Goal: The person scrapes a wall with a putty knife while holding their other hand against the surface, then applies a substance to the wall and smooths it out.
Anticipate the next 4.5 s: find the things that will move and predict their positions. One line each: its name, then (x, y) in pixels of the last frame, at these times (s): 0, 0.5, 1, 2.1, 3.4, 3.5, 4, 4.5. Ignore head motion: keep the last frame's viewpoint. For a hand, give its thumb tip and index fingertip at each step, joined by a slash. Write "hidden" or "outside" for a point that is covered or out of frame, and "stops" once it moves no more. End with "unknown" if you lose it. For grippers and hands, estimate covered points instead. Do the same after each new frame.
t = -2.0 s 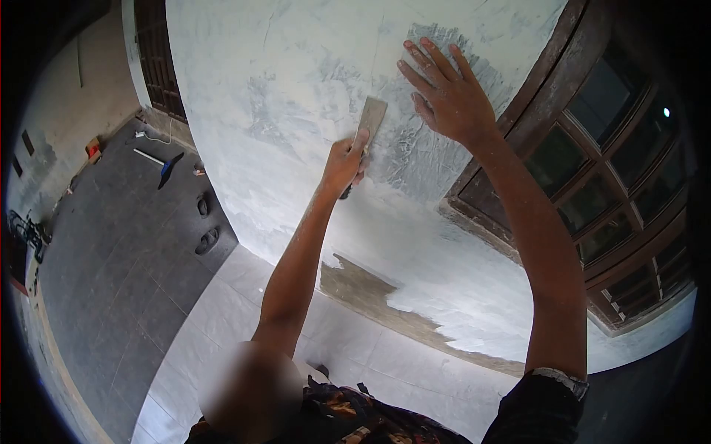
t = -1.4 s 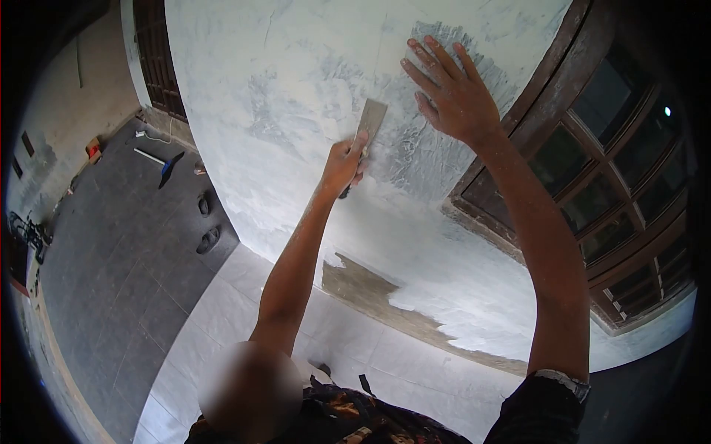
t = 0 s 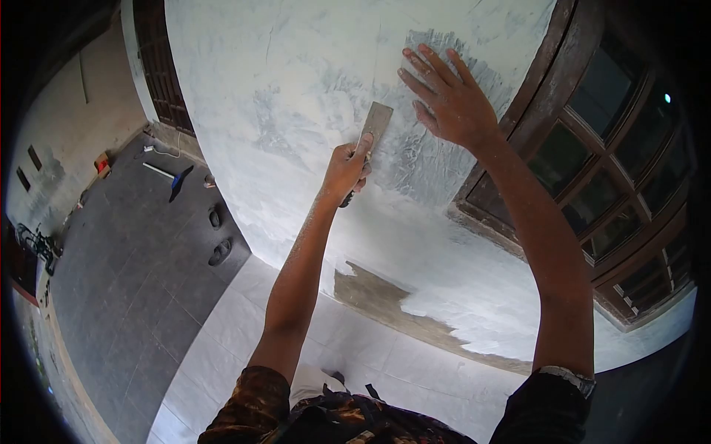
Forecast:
metal putty knife: (368, 142) (375, 121) (371, 130) (375, 133) (373, 134) (374, 126) (376, 127) (380, 123)
left hand: (369, 135)/(363, 165) (378, 115)/(372, 144) (374, 122)/(371, 149) (379, 121)/(376, 152) (379, 120)/(375, 151) (378, 115)/(375, 146) (379, 117)/(375, 146) (384, 112)/(382, 141)

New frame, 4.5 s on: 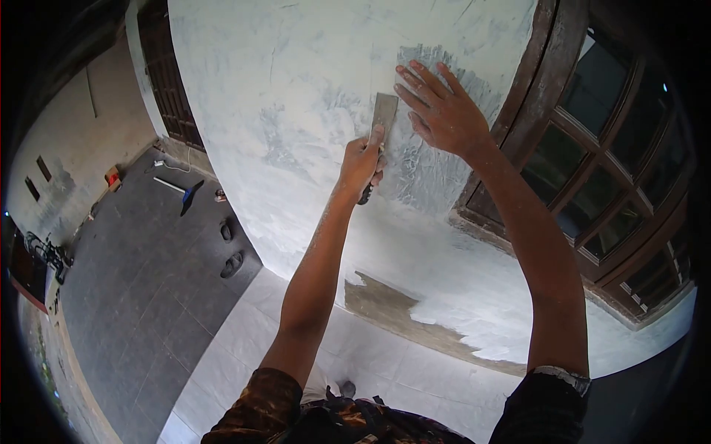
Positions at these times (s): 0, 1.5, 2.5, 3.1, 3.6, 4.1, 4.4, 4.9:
metal putty knife: (378, 137) (369, 134) (369, 125) (369, 124) (371, 140) (375, 125) (372, 134) (374, 127)
left hand: (381, 126)/(380, 154) (373, 125)/(368, 155) (373, 115)/(369, 145) (372, 115)/(369, 148) (376, 128)/(369, 156) (378, 115)/(373, 145) stops

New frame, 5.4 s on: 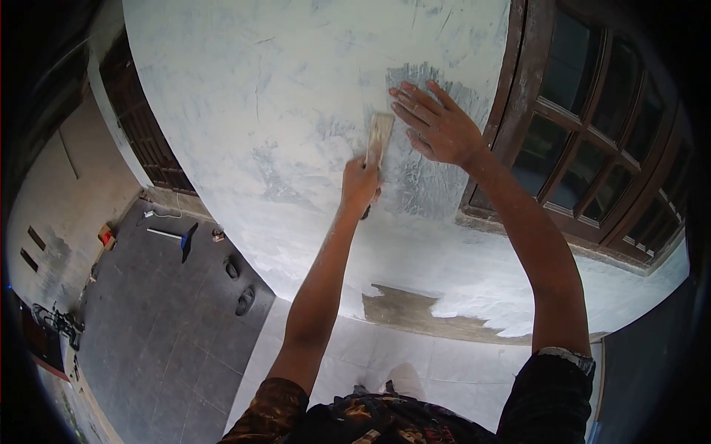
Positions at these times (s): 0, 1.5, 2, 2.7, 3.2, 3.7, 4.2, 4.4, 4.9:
metal putty knife: (374, 154) (380, 155) (380, 154) (381, 147) (384, 154) (379, 146) (380, 161) (377, 139) (373, 156)

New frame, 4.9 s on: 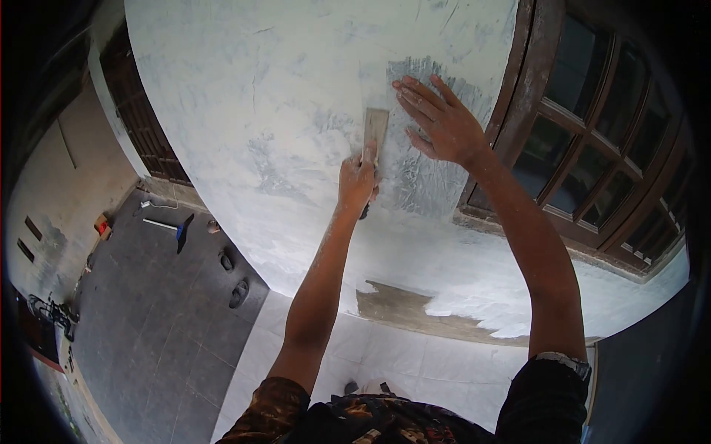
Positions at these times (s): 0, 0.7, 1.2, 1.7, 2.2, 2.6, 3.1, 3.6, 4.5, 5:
metal putty knife: (371, 151) (367, 151) (368, 134) (365, 148) (365, 131) (368, 128) (372, 139) (371, 125) (386, 137) (381, 152)
left hand: (372, 139)/(372, 169) (369, 135)/(371, 168) (369, 123)/(368, 154) (369, 133)/(371, 163) (366, 120)/(370, 153) (368, 113)/(371, 147) (371, 127)/(375, 157) (369, 103)/(384, 133) (341, 77)/(347, 38) (341, 94)/(357, 58)
right hand: (410, 131)/(402, 97) (410, 131)/(401, 97) (411, 131)/(402, 97) (410, 133)/(401, 97) (411, 132)/(401, 97) (411, 133)/(401, 97) (412, 131)/(400, 95) (398, 151)/(405, 123) (378, 161)/(391, 139) (372, 174)/(387, 152)

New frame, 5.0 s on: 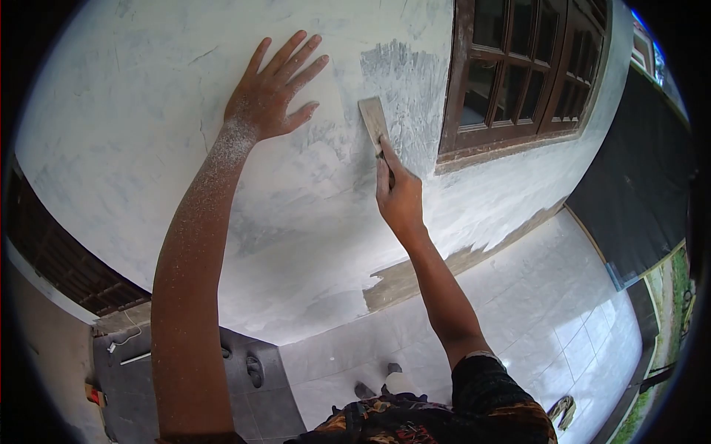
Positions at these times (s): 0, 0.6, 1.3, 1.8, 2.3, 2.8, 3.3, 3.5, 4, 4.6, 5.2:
metal putty knife: (380, 141) (382, 127) (386, 123) (386, 125) (383, 120) (377, 123) (375, 131) (372, 114) (373, 134) (367, 119) (362, 108)
right hand: (382, 165)/(385, 139) (387, 151)/(387, 126) (388, 148)/(389, 123) (388, 148)/(389, 122) (386, 146)/(387, 121) (381, 150)/(381, 127) (378, 160)/(378, 135) (373, 145)/(374, 119) (375, 159)/(375, 135) (369, 149)/(369, 121) (363, 141)/(365, 113)

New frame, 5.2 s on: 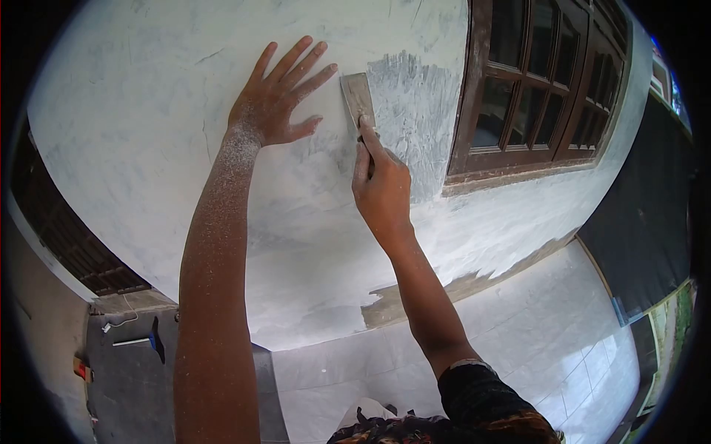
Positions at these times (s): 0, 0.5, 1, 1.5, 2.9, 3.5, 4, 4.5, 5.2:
metal putty knife: (364, 121) (365, 136) (363, 113) (363, 124) (373, 111) (375, 124) (374, 116) (371, 112) (377, 105)
right hand: (363, 156)/(368, 126) (363, 160)/(367, 131) (363, 146)/(368, 115) (361, 150)/(365, 120) (371, 143)/(375, 112) (372, 151)/(376, 123) (372, 149)/(376, 118) (370, 141)/(374, 111) (376, 141)/(380, 109)

